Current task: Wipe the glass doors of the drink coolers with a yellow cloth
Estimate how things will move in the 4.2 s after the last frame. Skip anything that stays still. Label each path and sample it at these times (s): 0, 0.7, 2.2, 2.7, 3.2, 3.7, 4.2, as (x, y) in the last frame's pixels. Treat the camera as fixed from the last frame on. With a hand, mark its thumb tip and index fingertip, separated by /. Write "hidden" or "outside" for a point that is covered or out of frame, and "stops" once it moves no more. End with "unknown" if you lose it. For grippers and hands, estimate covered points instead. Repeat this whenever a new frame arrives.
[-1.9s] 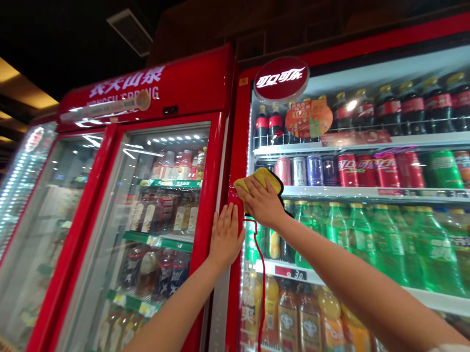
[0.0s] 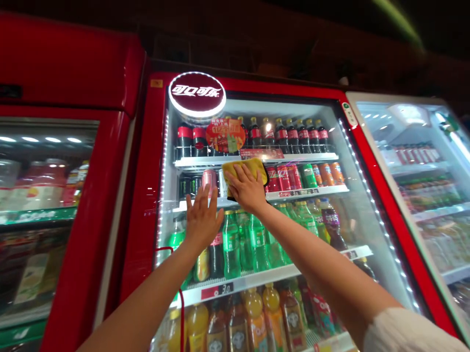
yellow cloth with black edging: (245, 172) (273, 157) (331, 166) (351, 163) (360, 150) (376, 168) (400, 226)
left hand: (221, 208)/(217, 186) (255, 203)/(253, 183) (310, 197)/(312, 177) (324, 196)/(329, 176) (342, 198)/(351, 178) (362, 207)/(369, 187) (368, 225)/(371, 202)
right hand: (232, 185)/(227, 171) (260, 172)/(255, 159) (318, 174)/(315, 161) (336, 168)/(335, 156) (349, 156)/(345, 146) (370, 177)/(363, 165) (393, 238)/(383, 223)

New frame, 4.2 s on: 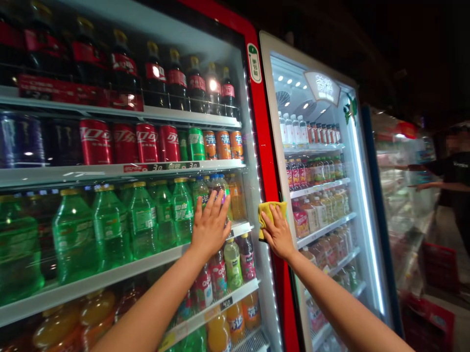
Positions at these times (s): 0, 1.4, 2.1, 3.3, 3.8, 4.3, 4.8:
yellow cloth with black edging: (272, 215) (100, 175) outside hidden hidden hidden hidden
left hand: (231, 220)/(232, 195) (11, 251)/outside outside unknown
right hand: (264, 227)/(259, 212) (57, 204)/(46, 173) outside unknown

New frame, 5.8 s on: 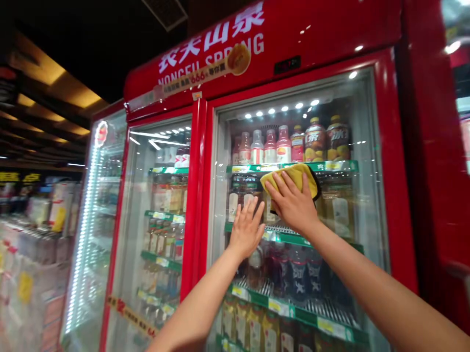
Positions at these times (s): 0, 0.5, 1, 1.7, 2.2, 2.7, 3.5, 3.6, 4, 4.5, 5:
yellow cloth with black edging: (292, 181) (243, 227) (216, 282) (202, 287) (194, 284) (187, 292) outside hidden hidden hidden hidden
red-framed glass cooler door: (294, 225) (294, 225) (294, 225) (294, 225) (275, 246) (269, 261) (261, 286) (288, 288) hidden hidden hidden
left hand: (261, 225)/(263, 204) (206, 249)/(213, 231) (187, 268)/(198, 250) (187, 274)/(194, 254) (178, 285)/(192, 265) (177, 292)/(190, 272) (103, 350)/(105, 301) outside unknown
right hand: (273, 200)/(266, 183) (231, 245)/(221, 232) (213, 297)/(202, 280) (203, 279)/(212, 270) (197, 269)/(204, 265) (192, 274)/(196, 276) outside unknown

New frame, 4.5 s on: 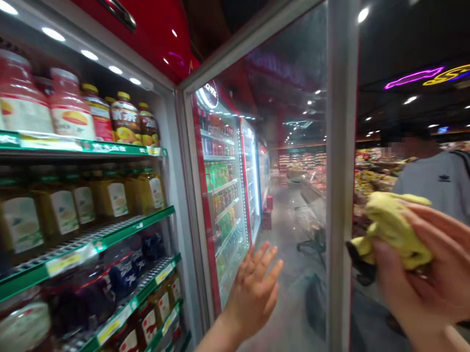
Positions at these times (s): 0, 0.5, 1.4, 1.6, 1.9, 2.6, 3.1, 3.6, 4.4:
yellow cloth with black edging: (393, 230) (307, 203) (303, 159) (290, 110) (285, 108) (290, 80) (274, 104) (267, 115) (256, 109)
red-framed glass cooler door: (268, 196) (259, 208) (246, 178) (241, 172) (238, 163) (243, 161) (244, 170) (249, 174) (254, 175)
left hand: (270, 284)/(286, 265) (262, 269)/(273, 260) (275, 171)/(278, 154) (270, 153)/(271, 137) (262, 134)/(260, 118) (259, 129)/(258, 111) (253, 137)/(253, 121) (240, 146)/(240, 131) (225, 146)/(228, 134)
right hand: (359, 242)/(395, 219) (306, 214)/(300, 198) (302, 160)/(302, 151) (288, 116)/(288, 106) (285, 117)/(278, 106) (278, 93)/(283, 77) (269, 116)/(269, 102) (260, 124)/(259, 111) (246, 113)/(244, 104)

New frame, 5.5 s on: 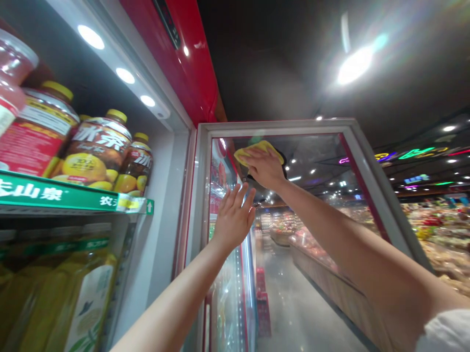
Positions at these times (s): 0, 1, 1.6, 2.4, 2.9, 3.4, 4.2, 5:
yellow cloth with black edging: (258, 154) (249, 159) (244, 154) (232, 169) (219, 166) (211, 149) (236, 180) (253, 178)
red-framed glass cooler door: (294, 244) (300, 251) (302, 252) (305, 249) (308, 247) (297, 238) (310, 251) (308, 254)
left hand: (252, 209)/(256, 191) (236, 217)/(239, 198) (234, 220)/(236, 200) (230, 225)/(234, 206) (228, 229)/(232, 211) (221, 231)/(228, 212) (217, 234)/(220, 210) (228, 208)/(225, 185)
right hand: (252, 167)/(240, 159) (247, 171)/(235, 163) (233, 164)/(225, 162) (224, 183)/(210, 182) (218, 174)/(201, 171) (204, 164)/(192, 163) (225, 193)/(212, 187) (244, 191)/(230, 182)

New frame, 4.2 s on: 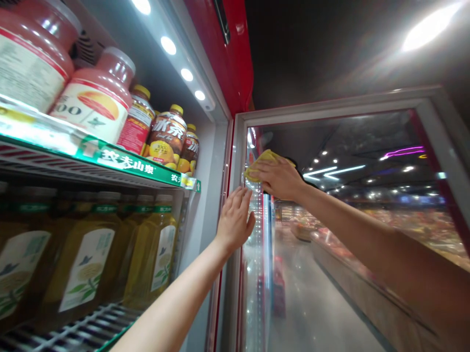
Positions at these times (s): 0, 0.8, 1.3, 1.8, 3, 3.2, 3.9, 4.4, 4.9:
yellow cloth with black edging: (269, 164) (286, 163) (317, 155) (343, 139) (377, 136) (412, 147) (416, 132) (453, 136) (446, 125)
red-framed glass cooler door: (342, 235) (339, 238) (337, 235) (333, 232) (317, 223) (314, 220) (307, 206) (308, 198) (307, 199)
left hand: (251, 211)/(254, 191) (261, 190)/(259, 168) (275, 185)/(273, 166) (292, 182)/(290, 164) (338, 174)/(336, 152) (343, 177)/(343, 155) (355, 177)/(356, 155) (358, 175)/(359, 153) (369, 183)/(373, 161)
right hand: (258, 176)/(246, 170) (277, 176)/(264, 166) (304, 169)/(290, 159) (321, 155)/(312, 141) (360, 148)/(352, 132) (380, 152)/(381, 134) (406, 147)/(391, 129) (454, 148)/(439, 131) (448, 138)/(434, 121)

